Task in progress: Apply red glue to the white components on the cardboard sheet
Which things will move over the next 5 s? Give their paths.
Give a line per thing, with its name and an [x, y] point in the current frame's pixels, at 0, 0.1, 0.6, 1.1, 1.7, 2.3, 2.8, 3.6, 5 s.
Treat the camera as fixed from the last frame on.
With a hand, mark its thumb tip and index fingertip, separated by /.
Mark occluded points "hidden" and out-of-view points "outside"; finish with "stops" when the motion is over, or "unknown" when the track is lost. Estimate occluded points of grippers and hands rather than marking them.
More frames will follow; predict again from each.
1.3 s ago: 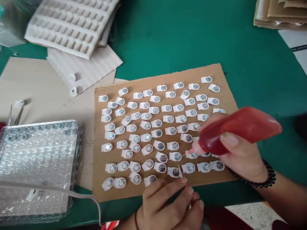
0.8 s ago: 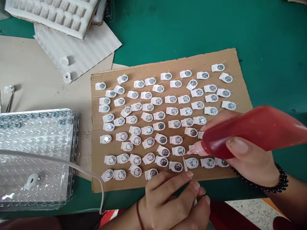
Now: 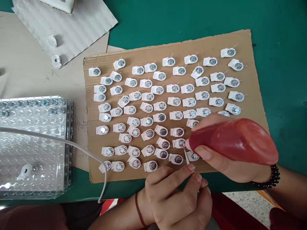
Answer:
red glue bottle: [233, 141] [232, 142] [231, 142] [230, 141] [231, 140] [235, 138] [238, 140] [264, 133] [239, 156]
metal tweezers: [194, 179] [194, 179] [194, 180] [193, 179] [193, 179] [193, 179] [193, 179] [192, 188] [147, 165]
left hand: [203, 189]/[208, 194] [203, 187]/[210, 193] [204, 187]/[210, 193] [203, 187]/[209, 194] [203, 187]/[209, 193] [203, 189]/[209, 195] [202, 189]/[208, 194] [197, 188]/[204, 190] [172, 150]/[177, 158]
right hand: [191, 150]/[207, 151] [191, 151]/[205, 151] [191, 150]/[200, 148] [191, 147]/[205, 149] [191, 146]/[205, 149] [189, 146]/[202, 143] [192, 141]/[200, 139] [224, 133]/[217, 131] [186, 171]/[196, 151]

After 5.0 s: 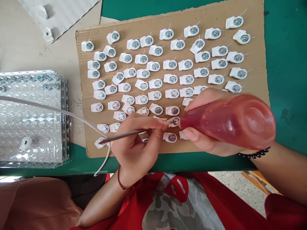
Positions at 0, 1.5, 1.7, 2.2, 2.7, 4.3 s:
red glue bottle: [228, 120] [234, 101] [234, 100] [236, 98] [238, 97] hidden
metal tweezers: [134, 133] [137, 137] [137, 137] [136, 139] [136, 139] [135, 141]
left hand: [163, 122]/[164, 126] [163, 127]/[168, 128] [165, 127]/[168, 128] [163, 127]/[167, 130] [166, 126]/[172, 131] [166, 126]/[173, 131]
right hand: [174, 140]/[185, 120] [177, 117]/[190, 113] [179, 115]/[190, 112] [181, 114]/[190, 109] [180, 113]/[190, 113] unknown

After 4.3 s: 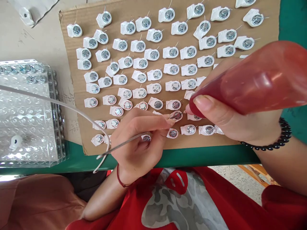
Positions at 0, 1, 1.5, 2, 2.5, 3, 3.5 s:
metal tweezers: [133, 138] [133, 138] [113, 150] [167, 224] [185, 198] hidden hidden
left hand: [167, 121]/[175, 127] [167, 121]/[171, 125] [164, 125]/[155, 123] [182, 205]/[187, 206] [183, 179]/[185, 182] [171, 184]/[168, 172] [171, 171]/[170, 157]

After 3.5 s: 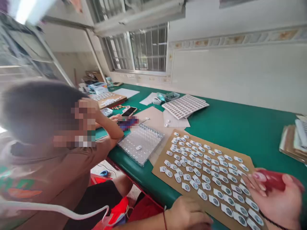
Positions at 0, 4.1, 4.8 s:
red glue bottle: [276, 181] outside outside
white component with metal disc: [173, 167] [180, 162] [205, 223]
left hand: [204, 221]/[204, 209] [182, 168]/[180, 165] [210, 225]/[213, 218]
right hand: [280, 179]/[268, 182] outside [213, 229]/[213, 218]

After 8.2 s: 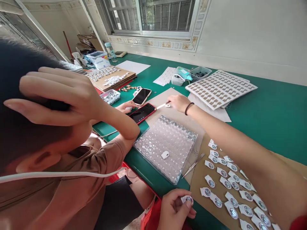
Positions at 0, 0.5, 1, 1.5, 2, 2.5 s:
white component with metal disc: [187, 200] [205, 212] [215, 220] [216, 221] stops
long tweezers with yellowish end: [162, 106] outside outside outside outside outside
left hand: [192, 200]/[191, 195] [212, 217]/[205, 204] [222, 225]/[214, 209] [223, 226]/[216, 211] [223, 225]/[217, 213] [224, 224]/[218, 214]
right hand: [168, 99]/[167, 102] outside outside outside outside outside

